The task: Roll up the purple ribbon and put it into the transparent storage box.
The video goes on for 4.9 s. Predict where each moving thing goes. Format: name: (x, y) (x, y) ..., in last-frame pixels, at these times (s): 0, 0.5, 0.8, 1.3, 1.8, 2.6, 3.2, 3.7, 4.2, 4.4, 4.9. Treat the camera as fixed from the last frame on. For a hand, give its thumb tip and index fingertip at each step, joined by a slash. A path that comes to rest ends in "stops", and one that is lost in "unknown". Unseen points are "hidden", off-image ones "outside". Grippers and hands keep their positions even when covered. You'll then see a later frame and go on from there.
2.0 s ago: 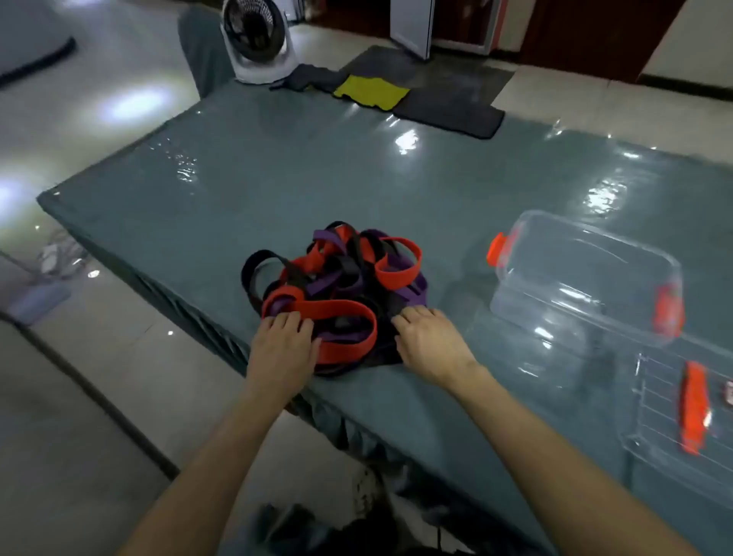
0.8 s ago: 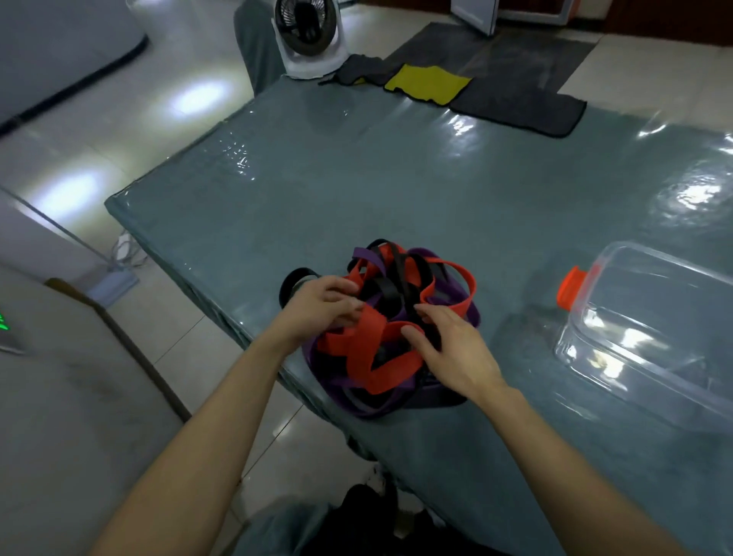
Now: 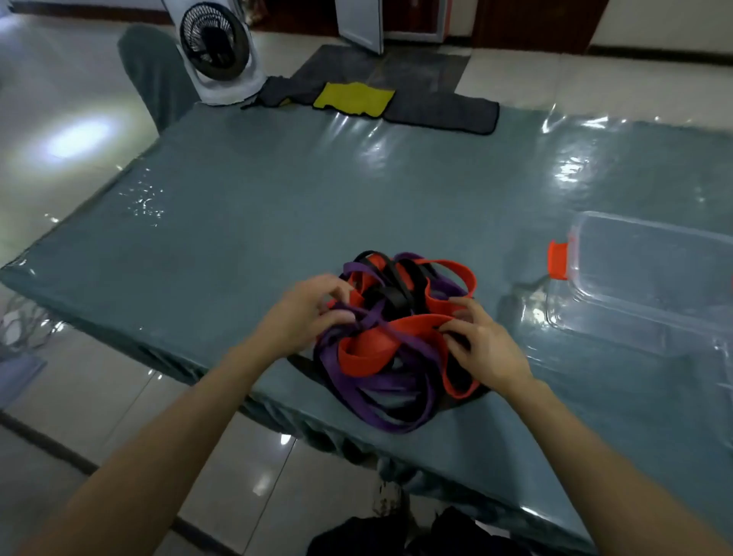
purple ribbon loop: (372, 327) (416, 185) (459, 149) (538, 185) (472, 209) (571, 51) (468, 206) (508, 246) (500, 256) (506, 281) (494, 256)
purple ribbon loop: hidden (395, 334) (395, 334) (395, 334) (397, 307) (392, 357) (367, 378) (364, 360) (378, 360) (378, 360) (379, 329)
red ribbon loop: (401, 332) (428, 302) (452, 315) (500, 327) (494, 283) (477, 305) (385, 304) (386, 271) (431, 287) (425, 291) (395, 183)
wide black ribbon loop: (395, 292) (395, 292) (395, 292) (395, 292) (366, 351) (361, 322) (413, 325) (372, 304) (336, 312) (336, 312) (338, 280)
thin black ribbon loop: hidden (367, 252) (383, 250) (375, 253) (381, 258) (444, 267) (454, 276) (421, 252) (396, 247) (396, 247) (425, 285)
left hand: (352, 317)/(344, 308) (425, 54)/(417, 60) outside (503, 310)/(489, 282) (494, 199)/(479, 171) (446, 93)/(446, 110) (464, 193)/(475, 148) (435, 155)/(445, 150) (442, 317)/(408, 243) (404, 316)/(391, 263) (363, 129)/(383, 100)
right hand: (445, 338)/(441, 332) (423, 247)/(439, 219) (476, 231)/(476, 241) (679, 21)/(656, 31) (556, 177)/(587, 91) (691, 14)/(692, 106) (507, 118)/(513, 141) (537, 162)/(533, 194) (484, 242)/(496, 230) (498, 246)/(519, 281) (507, 217)/(509, 245)

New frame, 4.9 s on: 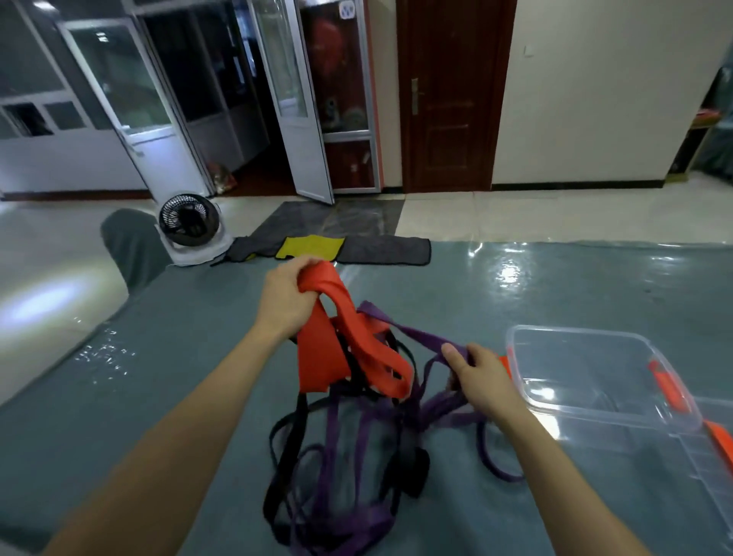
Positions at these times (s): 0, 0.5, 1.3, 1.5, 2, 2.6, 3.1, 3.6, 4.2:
purple ribbon loop: (441, 384) (457, 419) (490, 429) (478, 416) (505, 436) (532, 270) (412, 280) (411, 289) (454, 332)
purple ribbon loop: (338, 487) (346, 509) (351, 510) (326, 405) (319, 448) (335, 464) stops
red ribbon loop: (344, 332) (322, 337) (304, 421) (305, 381) (280, 362) stops
wide black ribbon loop: (298, 436) (285, 433) (285, 457) (331, 377) (296, 427) stops
thin black ribbon loop: (384, 424) (404, 457) (395, 398) (368, 424) (396, 407) stops
left hand: (312, 293)/(325, 270) (256, 299)/(270, 274) (375, 416)/(376, 404) (312, 339)/(325, 323) (363, 441)/(345, 393) (469, 263)/(467, 258) (294, 280)/(294, 286) (330, 327)/(329, 339) (387, 312)/(390, 341)
right hand: (444, 347)/(452, 371) (470, 362)/(475, 389) (528, 386)/(528, 410) (518, 357)/(520, 388) (498, 351)/(505, 378) (534, 273)/(527, 229) (454, 306)/(462, 298) (430, 316)/(446, 307) (487, 343)/(495, 342)

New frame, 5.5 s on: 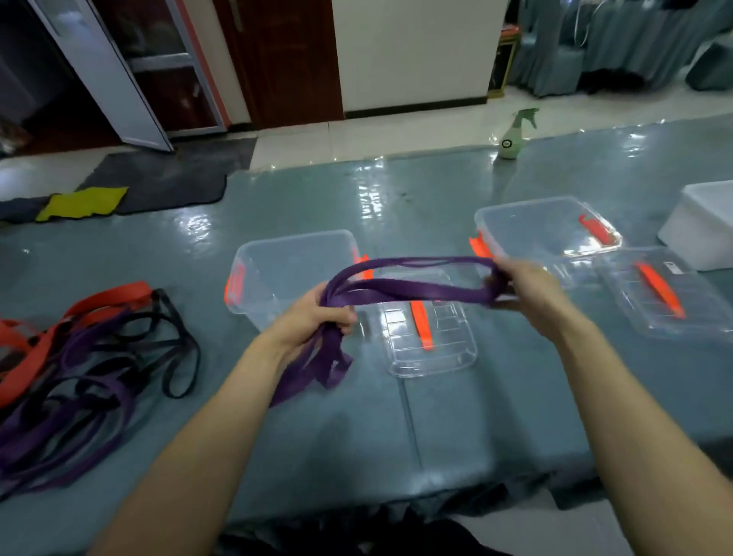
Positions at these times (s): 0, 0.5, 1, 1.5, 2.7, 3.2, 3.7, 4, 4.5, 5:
purple ribbon loop: (384, 292) (407, 372) (389, 360) (377, 359) (380, 371) stops
purple ribbon loop: (63, 413) (63, 413) (63, 413) (63, 413) (40, 397) (61, 368) (198, 342) (197, 362) (200, 375) (148, 337)
left hand: (352, 320)/(352, 304) (407, 365)/(378, 326) (377, 370)/(353, 371) (351, 362)/(330, 393) outside (91, 424)/(80, 320) (178, 362)/(163, 359) (193, 368)/(191, 355) (159, 416)/(155, 409) (112, 346)/(124, 319)
right hand: (492, 262)/(484, 267) (437, 410)/(441, 427) (411, 404)/(425, 394) (411, 379)/(416, 367) (68, 371)/(90, 359) (104, 282)/(110, 285) (274, 290)/(251, 290) (190, 380)/(223, 326) (200, 382)/(214, 375) (157, 356)/(163, 360)

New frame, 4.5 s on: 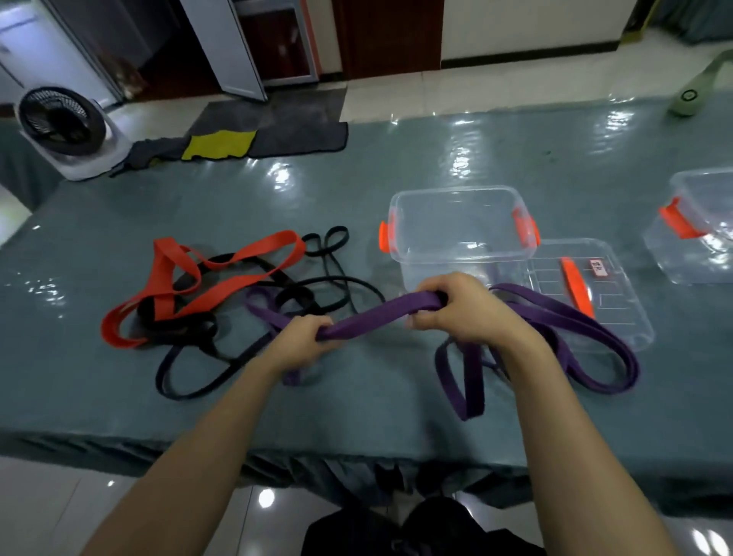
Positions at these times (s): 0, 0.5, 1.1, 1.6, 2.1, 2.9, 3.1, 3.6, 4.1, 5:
purple ribbon loop: (378, 318) (348, 273) (352, 214) (393, 239) (448, 270) (517, 306) (523, 328) (508, 319) (522, 314) (558, 324)
wide black ribbon loop: (183, 324) (183, 324) (183, 324) (183, 324) (183, 324) (183, 324) (183, 324) (183, 324) (183, 324) (274, 364)
left hand: (332, 349)/(330, 342) (322, 277)/(334, 253) (321, 232)/(308, 218) (350, 91)/(351, 120) (349, 108)/(352, 134) (521, 328)/(524, 339) (531, 349)/(524, 343) (542, 354)/(528, 345) (473, 339)/(466, 332) (215, 360)/(213, 363)
right hand: (406, 324)/(420, 319) (361, 293)/(366, 298) (327, 236)/(354, 233) (317, 262)/(346, 228) (428, 312)/(446, 301) (595, 246)/(585, 258) (597, 325)/(622, 312) (568, 330)/(594, 308) (541, 344)/(536, 334) (252, 353)/(260, 332)

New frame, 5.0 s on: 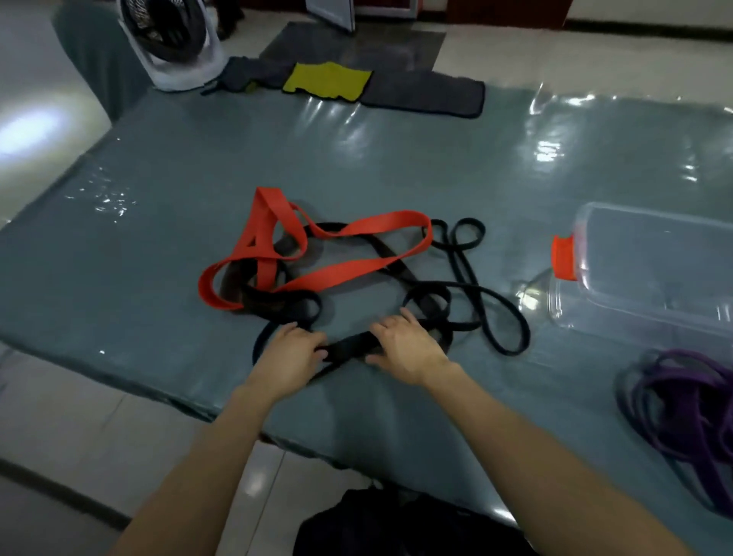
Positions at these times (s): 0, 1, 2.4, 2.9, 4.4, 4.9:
wide black ribbon loop: (344, 342) (323, 286) (612, 241) (589, 349) (611, 371) (612, 340)
thin black ribbon loop: (464, 292) (464, 292) (542, 319) (592, 432) stops
left hand: (323, 351)/(319, 354) (293, 259)/(280, 258) (443, 248)/(476, 224) (547, 324)/(577, 282) (551, 323)/(571, 287) (438, 230)/(476, 210)
right hand: (367, 355)/(374, 330) (365, 273)/(382, 281) outside (560, 366)/(558, 345) (586, 328)/(586, 345) (696, 313)/(686, 354)

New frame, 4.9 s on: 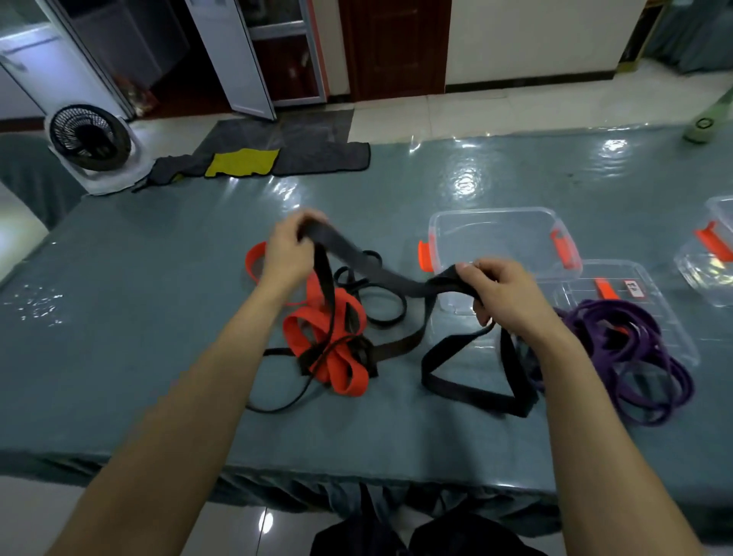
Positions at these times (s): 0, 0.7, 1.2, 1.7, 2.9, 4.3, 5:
red ribbon loop: (321, 327) (321, 327) (303, 288) (308, 307) stops
wide black ribbon loop: (412, 292) (411, 352) (368, 291) (384, 326) (412, 331) (336, 127) (373, 229)
thin black ribbon loop: (349, 315) (349, 315) (341, 326) (351, 343) (375, 274) (312, 314) (312, 314)
left hand: (302, 250)/(324, 230) (312, 358)/(303, 369) (248, 242)/(256, 233) (286, 298)/(287, 281) (355, 235)/(356, 232) (313, 121)/(300, 114) (371, 227)/(363, 234)
right hand: (459, 262)/(470, 293) (438, 334)/(459, 360) (423, 260)/(431, 271) (438, 289)/(439, 299) (474, 306)/(472, 308) (355, 160)/(364, 145) (321, 128)/(378, 116)

